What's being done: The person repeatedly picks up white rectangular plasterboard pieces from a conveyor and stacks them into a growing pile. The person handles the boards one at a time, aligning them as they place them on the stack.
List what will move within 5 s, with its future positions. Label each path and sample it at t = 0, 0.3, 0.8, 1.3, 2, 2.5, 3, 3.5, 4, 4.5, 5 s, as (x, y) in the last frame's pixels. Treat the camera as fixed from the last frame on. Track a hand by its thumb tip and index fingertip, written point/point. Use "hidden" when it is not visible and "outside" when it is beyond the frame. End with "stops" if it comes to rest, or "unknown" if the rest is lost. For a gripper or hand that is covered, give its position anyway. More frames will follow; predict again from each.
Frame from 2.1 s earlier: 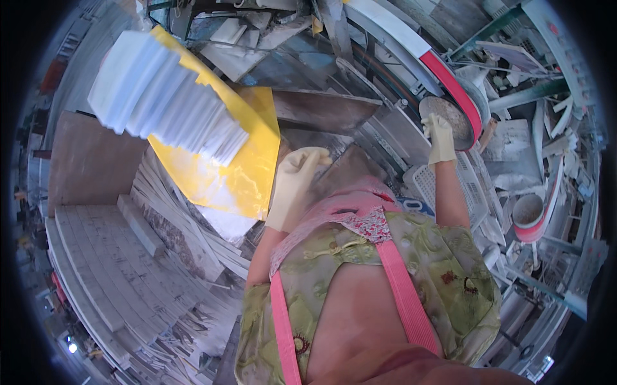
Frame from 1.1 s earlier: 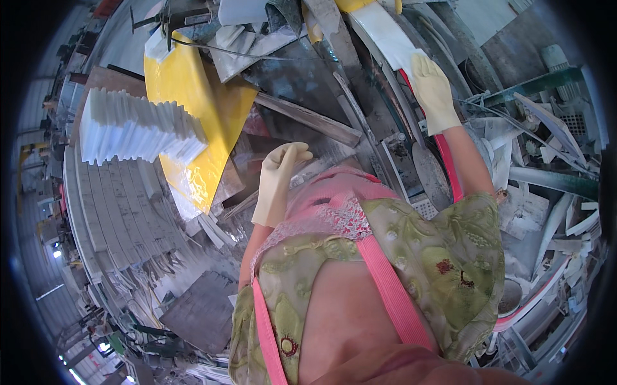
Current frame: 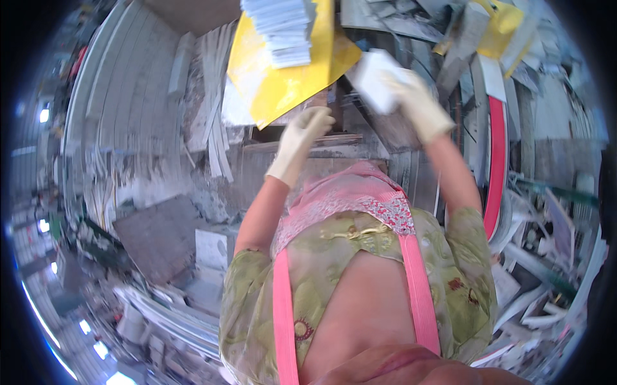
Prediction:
white square tile: (378, 81) (265, 98) (260, 102) (257, 103) (258, 99) (257, 100) (259, 102) (266, 98) (271, 95) (267, 102) (265, 103)
white square tile: (493, 82) (493, 82) (493, 82) (493, 82) (499, 146) (506, 136) (490, 111) (410, 79) (280, 103) hidden hidden
white square tile: hidden hidden (494, 65) (481, 67) (493, 116) (491, 116) (485, 108) (413, 76) (280, 101) hidden hidden
left hand: (321, 112)/(326, 112) (269, 81)/(271, 93) (259, 88)/(252, 90) (257, 94)/(247, 93) (259, 86)/(255, 85) (256, 87)/(252, 85) (259, 89)/(252, 90) (270, 91)/(267, 93) (280, 86)/(270, 88) (270, 90)/(251, 88) (266, 94)/(247, 90)
right hand: (386, 77)/(375, 79) (266, 102)/(267, 91) (469, 75)/(467, 74) (471, 58)/(491, 60) (488, 162)/(500, 139) (499, 142)/(503, 128) (489, 120)/(495, 103) (419, 76)/(413, 73) (268, 120)/(276, 91) (467, 77)/(463, 74) (470, 59)/(490, 63)

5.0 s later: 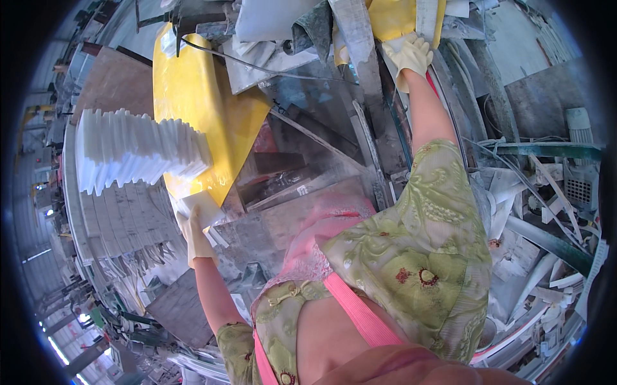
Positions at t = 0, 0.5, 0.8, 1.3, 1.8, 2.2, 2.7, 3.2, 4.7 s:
white tile with grey veins: (400, 49) (423, 87) (428, 98) (429, 100) (429, 103) (430, 89) (207, 193) hidden hidden
white square tile: hidden hidden hidden hidden hidden hidden hidden (398, 50) (427, 101)
left hand: (195, 205)/(184, 201) (195, 201)/(185, 198) (195, 200)/(187, 197) (195, 202)/(188, 197) (194, 202)/(187, 197) (196, 202)/(195, 199) (199, 198)/(196, 193) (200, 201)/(189, 197) (197, 204)/(187, 198)
right hand: (385, 46)/(412, 37) (415, 97)/(435, 82) (438, 119)/(442, 98) (430, 116)/(437, 89) (440, 119)/(435, 94) (431, 99)/(437, 88) (212, 185)/(214, 182) (281, 133)/(282, 120) (436, 90)/(439, 80)

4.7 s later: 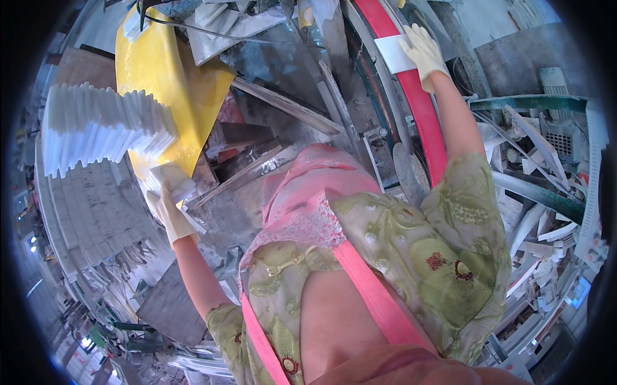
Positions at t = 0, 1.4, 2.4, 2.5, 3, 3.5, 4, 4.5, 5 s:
white square tile: (170, 185) (171, 179) (161, 164) (161, 164) (162, 220) (158, 294) (108, 287) (73, 249) (69, 239)
white square tile: (396, 53) (303, 73) hidden hidden hidden hidden hidden hidden hidden
left hand: (165, 180)/(156, 177) (166, 173)/(165, 179) (183, 153)/(175, 161) (182, 154)/(175, 162) (155, 226)/(163, 215) (155, 293)/(160, 298) (113, 290)/(105, 291) (75, 254)/(74, 252) (74, 249)/(73, 246)
right hand: (404, 44)/(407, 35) (323, 56)/(316, 61) (201, 158)/(194, 152) (203, 158)/(196, 151) (190, 170)/(187, 160) (146, 212)/(146, 209) (141, 216)/(144, 213) (138, 221)/(144, 216) (136, 224)/(142, 218)

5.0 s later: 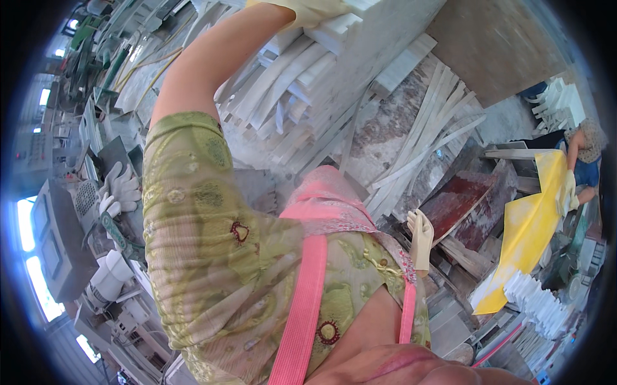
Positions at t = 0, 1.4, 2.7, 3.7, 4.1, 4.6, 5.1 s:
left hand: (326, 15)/(331, 11) (318, 75)/(323, 56) (319, 78)/(325, 58) (320, 75)/(324, 55) (319, 70)/(323, 57) (329, 63)/(327, 45) (312, 57)/(322, 49)
right hand: (420, 214)/(417, 209) (384, 20)/(369, 19) (368, 1)/(378, 1) (326, 19)/outside (372, 11)/(372, 6) (361, 9)/(362, 4) (377, 27)/(382, 22)

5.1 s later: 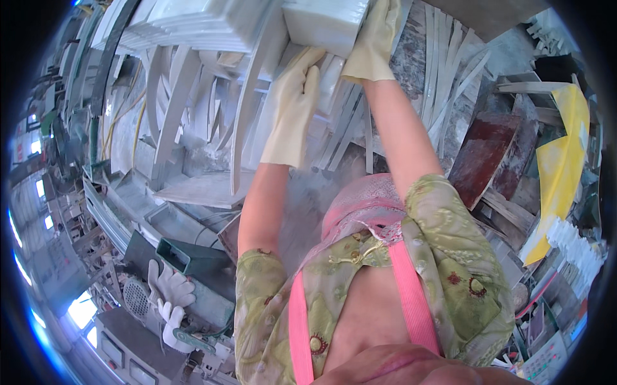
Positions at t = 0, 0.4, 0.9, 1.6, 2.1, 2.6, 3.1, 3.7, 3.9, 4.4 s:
left hand: (312, 67)/(319, 51) (305, 53)/(288, 35) (307, 48)/(287, 31) (313, 73)/(307, 54) (306, 73)/(308, 56) (331, 101)/(338, 85) (351, 132)/(353, 123) (352, 114)/(353, 104) (349, 107)/(352, 96) (347, 114)/(350, 103)
right hand: (377, 3)/outside (363, 49)/(365, 60) (335, 48)/(351, 59) (301, 0)/outside outside (380, 7)/outside (449, 123)/(437, 133) (349, 18)/(352, 51) (347, 16)/(363, 36) outside

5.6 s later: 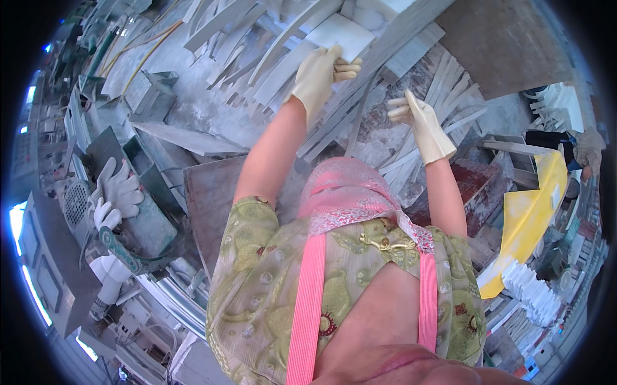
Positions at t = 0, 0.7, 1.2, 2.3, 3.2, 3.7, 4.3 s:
left hand: (337, 48)/(346, 60) (334, 52)/(330, 64) (320, 45)/(305, 41) (318, 47)/(311, 45) (337, 55)/(314, 40) (333, 53)/(310, 40) (320, 55)/(307, 42)
right hand: (408, 90)/(391, 102) (402, 112)/(387, 122) (380, 54)/(379, 51) (362, 37)/(361, 60) (372, 43)/(364, 58) outside (438, 27)/(448, 24)

